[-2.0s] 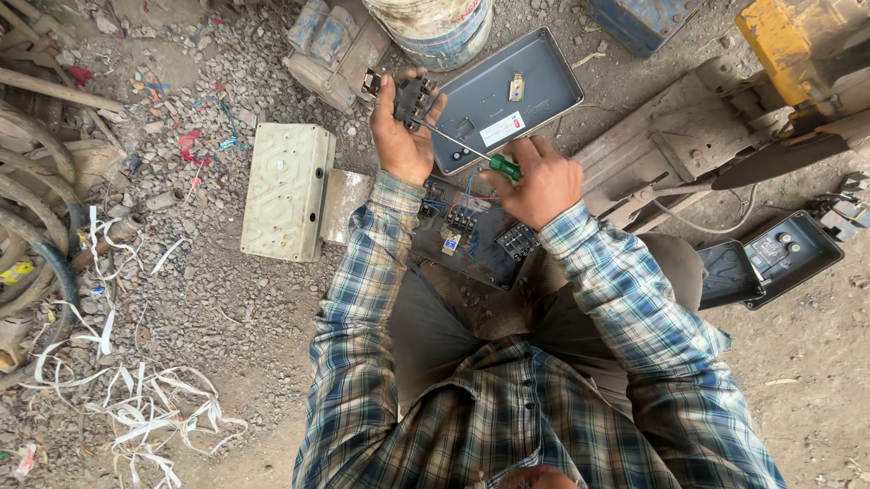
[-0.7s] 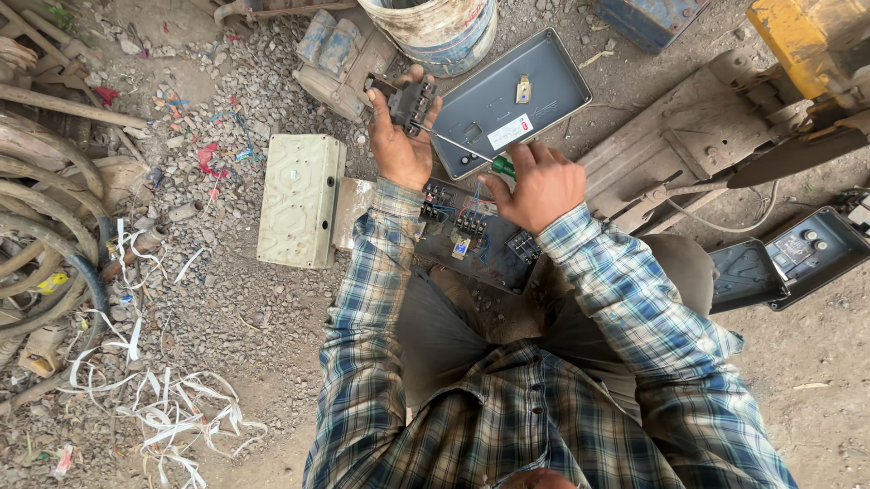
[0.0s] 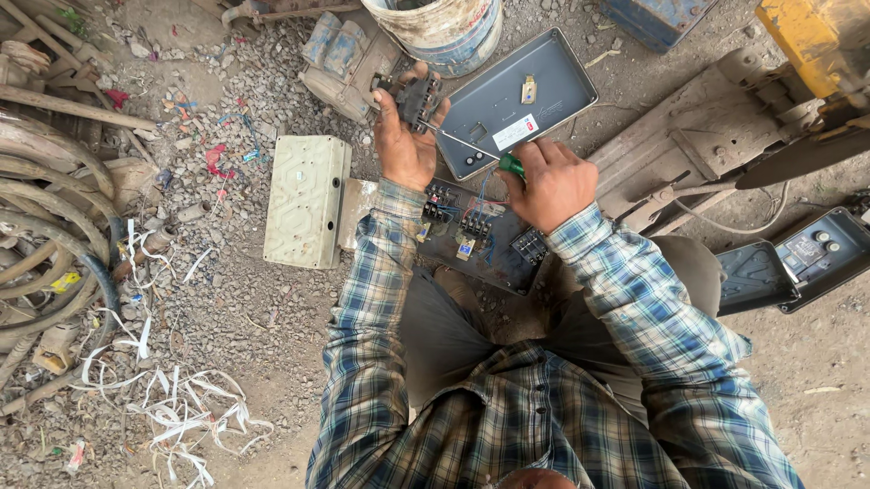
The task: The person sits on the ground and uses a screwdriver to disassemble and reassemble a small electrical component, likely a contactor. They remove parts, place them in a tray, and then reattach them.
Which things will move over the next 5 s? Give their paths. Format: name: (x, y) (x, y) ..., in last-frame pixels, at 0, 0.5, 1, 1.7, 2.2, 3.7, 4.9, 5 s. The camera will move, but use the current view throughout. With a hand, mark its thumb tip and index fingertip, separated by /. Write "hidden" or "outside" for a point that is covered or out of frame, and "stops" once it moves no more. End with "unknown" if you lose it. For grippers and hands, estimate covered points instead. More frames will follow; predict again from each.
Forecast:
green-handled screwdriver: (484, 152) (491, 154) (486, 155) (490, 151) (517, 151) (702, 56) (567, 150) (562, 168)
black plastic contact block: (419, 102) (426, 106) (424, 109) (425, 109) (474, 127) (557, 101) (539, 169) (533, 181)
U-shaped brass bracket: (382, 84) (385, 88) (386, 90) (386, 89) (385, 90) (491, 119) stops
left hand: (377, 96)/(410, 76) (382, 100)/(414, 80) (380, 102)/(412, 84) (383, 102)/(414, 84) (381, 99)/(410, 77) (507, 128)/(500, 119) (522, 196)/(494, 178) (518, 216)/(489, 195)
right hand: (499, 170)/(518, 154) (504, 171)/(524, 146) (499, 175)/(528, 149) (507, 168)/(524, 149) (526, 162)/(543, 153) (690, 89)/(666, 90) (527, 197)/(526, 163) (520, 206)/(518, 180)

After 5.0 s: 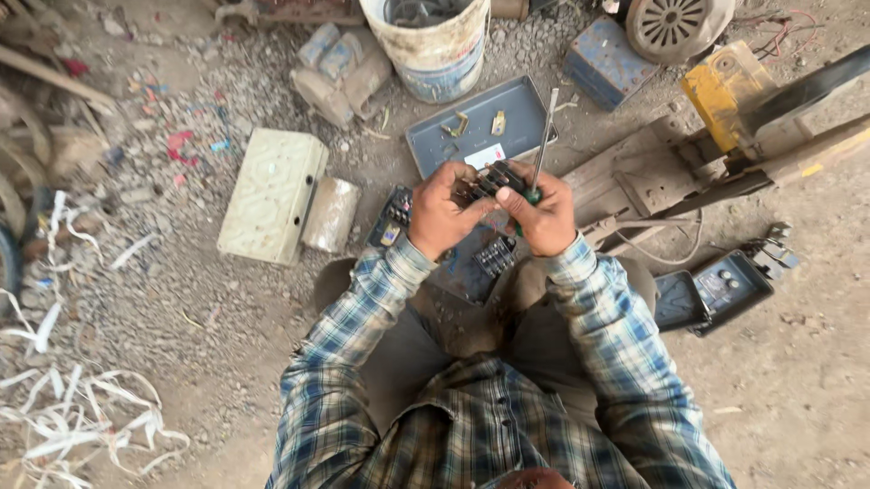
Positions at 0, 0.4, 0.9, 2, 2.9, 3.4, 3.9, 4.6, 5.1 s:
green-handled screwdriver: (541, 158) (546, 161) (524, 172) (536, 159) (536, 155) (525, 157) (531, 156) (538, 148) (550, 148)
black plastic contact block: (498, 181) (502, 200) (493, 222) (501, 210) (506, 206) (496, 215) (495, 210) (502, 207) (505, 200)
left hand: (497, 198)/(473, 174) (467, 207)/(471, 191) (455, 215)/(468, 202) (468, 195)/(472, 187) (451, 164)/(451, 146) (465, 186)/(466, 175) (470, 182)/(470, 179) (465, 186)/(466, 180) (464, 182)/(465, 173)
right hand: (501, 188)/(498, 166) (508, 194)/(497, 178) (492, 214)/(484, 197) (501, 191)/(494, 178) (501, 182)/(496, 174) (493, 191)/(486, 184) (496, 186)/(490, 182) (502, 179)/(496, 178) (512, 171)/(506, 171)

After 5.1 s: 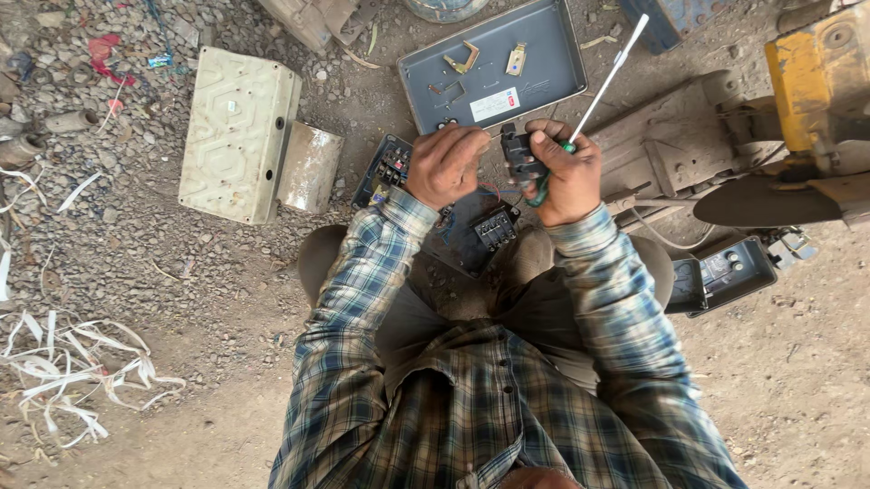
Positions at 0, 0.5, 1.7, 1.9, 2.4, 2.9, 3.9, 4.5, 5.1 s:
green-handled screwdriver: (589, 111) (596, 99) (562, 106) (554, 108) (550, 109) (549, 90) (547, 95) (576, 111) (565, 114)
black plastic contact block: (519, 155) (531, 126) (504, 143) (505, 148) (505, 145) (506, 126) (502, 133) (515, 148) (508, 147)
left hand: (479, 143)/(482, 134) (446, 96)/(446, 89) (490, 133)/(490, 121) (487, 130)/(488, 122) (486, 134)/(485, 125) (464, 109)/(466, 103) (482, 145)/(480, 132) (492, 157)/(492, 151) (482, 152)/(487, 147)
right hand: (538, 136)/(531, 133) (548, 114)/(544, 107) (518, 132)/(517, 130) (514, 133)/(513, 129) (514, 132)/(511, 132) (515, 110)/(512, 108) (510, 116)/(504, 119) (530, 132)/(522, 127) (521, 132)/(517, 131)

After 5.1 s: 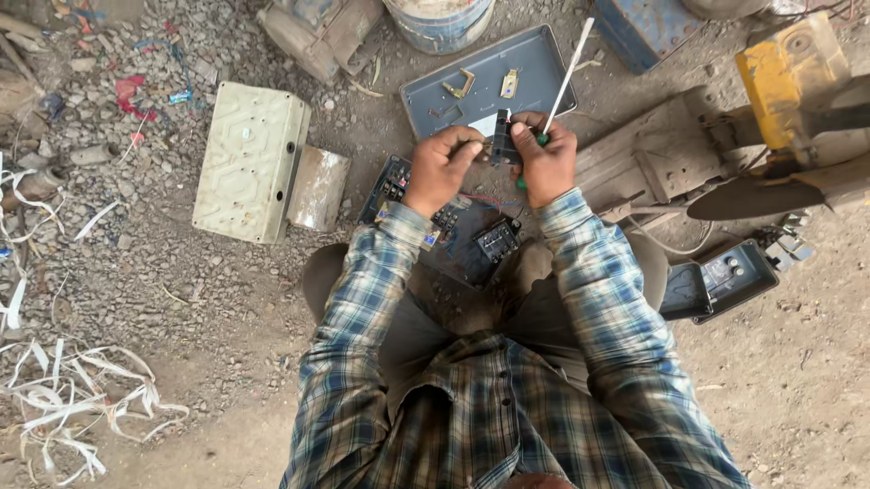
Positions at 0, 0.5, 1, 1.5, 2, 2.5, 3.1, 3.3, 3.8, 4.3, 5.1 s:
green-handled screwdriver: (557, 103) (537, 111) (560, 102) (561, 101) (555, 107) (565, 102) (556, 104) (563, 107) (542, 106) (547, 106) (551, 100)
black plastic contact block: (504, 139) (501, 143) (519, 122) (517, 119) (512, 137) (514, 139) (507, 140) (507, 131) (499, 139) stops
left hand: (480, 146)/(484, 140) (475, 147)/(479, 134) (446, 129)/(456, 120) (467, 106)/(467, 86) (492, 156)/(496, 143) (474, 156)/(485, 151) (462, 153)/(472, 143) (460, 150)/(466, 140) (462, 159)/(467, 150) (446, 131)/(450, 113) (484, 158)/(482, 144)
right hand: (516, 123)/(513, 123) (508, 131)/(509, 135) (540, 106)/(532, 112) (528, 106)/(522, 106) (520, 122)/(515, 121) (526, 123)/(519, 122) (518, 127)/(511, 132) (527, 115)/(522, 115) (509, 125)/(505, 134) (514, 120)/(511, 127) (514, 116)/(508, 119)

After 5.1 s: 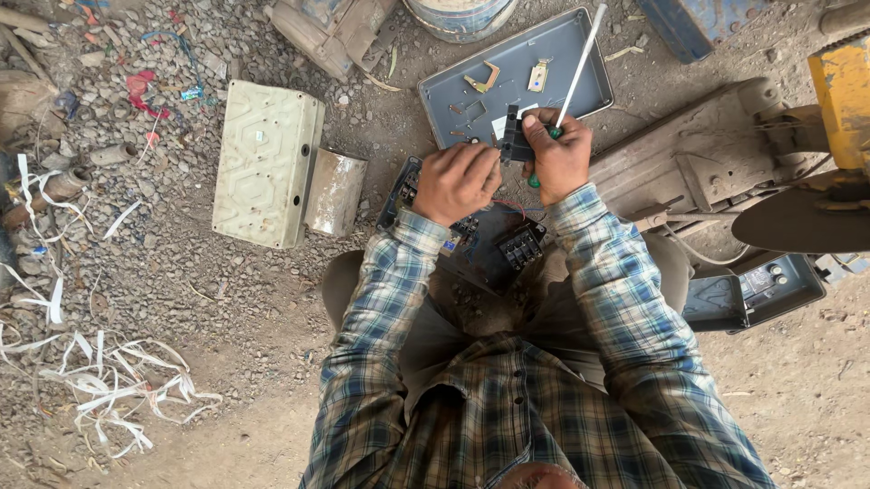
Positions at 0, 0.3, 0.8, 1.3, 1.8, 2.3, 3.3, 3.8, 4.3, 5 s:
green-handled screwdriver: (570, 95) (568, 100) (572, 97) (561, 98) (567, 99) (560, 105) (553, 129) (570, 126) (642, 184) (710, 319)
black plastic contact block: (515, 134) (513, 130) (513, 134) (511, 137) (507, 137) (511, 150) (516, 192) (532, 161) (622, 205) (715, 334)
left hand: (496, 159)/(494, 145) (483, 151)/(479, 145) (453, 125)/(455, 99) (490, 151)/(494, 138) (486, 145)/(483, 140) (486, 157)/(487, 141) (485, 185)/(484, 175) (443, 135)/(448, 125) (465, 143)/(468, 129) (379, 172)/(360, 160)
right hand: (529, 113)/(523, 116) (529, 115)/(526, 110) (527, 119)/(523, 114) (519, 123)/(515, 123) (517, 123)/(522, 117) (518, 129)/(516, 131) (516, 169)/(517, 148) (530, 154)/(534, 129) (602, 201)/(627, 165) (686, 325)/(688, 318)

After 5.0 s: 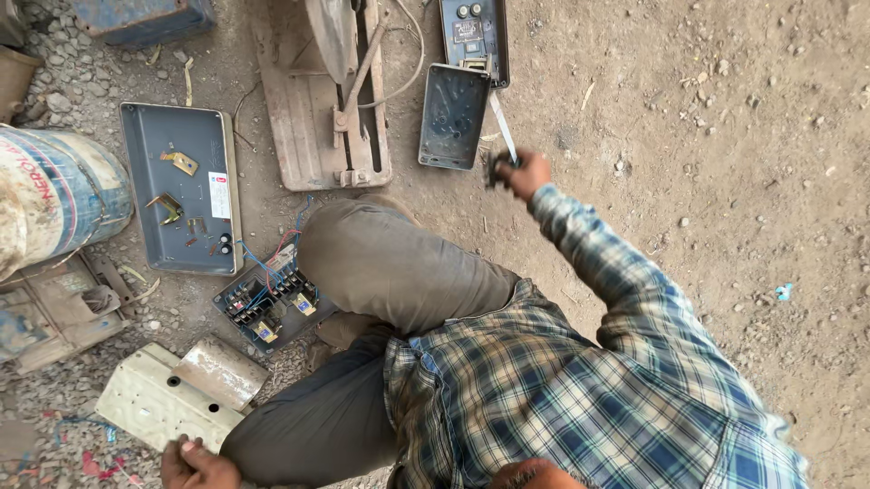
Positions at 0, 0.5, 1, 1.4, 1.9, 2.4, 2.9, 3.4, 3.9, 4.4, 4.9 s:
green-handled screwdriver: (507, 139) (518, 65) (502, 48) (509, 47) (518, 8) (244, 282) (184, 398) (222, 391) (257, 410) (264, 392) (264, 390)
black plastic contact block: (498, 168) (463, 33) (463, 33) (463, 33) (463, 33) hidden hidden hidden hidden hidden hidden
contactor with metal frame: (473, 64) (473, 64) (478, 59) (484, 64) (472, 24) (204, 393) outside outside outside stops
left hand: (183, 434)/(175, 436) (201, 423)/(193, 429) (212, 429)/(192, 439) (221, 432)/(196, 446) (239, 430)/(224, 429) (271, 423)/(180, 378) (161, 482)/(161, 414) outside/(169, 438) (154, 469)/(171, 447) (161, 459)/(171, 434) (164, 453)/(182, 429)
right hand: (501, 168)/(499, 157) (495, 72)/(498, 75) (488, 61)/(507, 72) (494, 72)/(517, 78) (494, 22)/(497, 35) (249, 306)/(266, 312) (197, 415)/(219, 408) (248, 414)/(229, 402) (287, 412)/(264, 394) (285, 386)/(283, 379) (278, 386)/(284, 374)

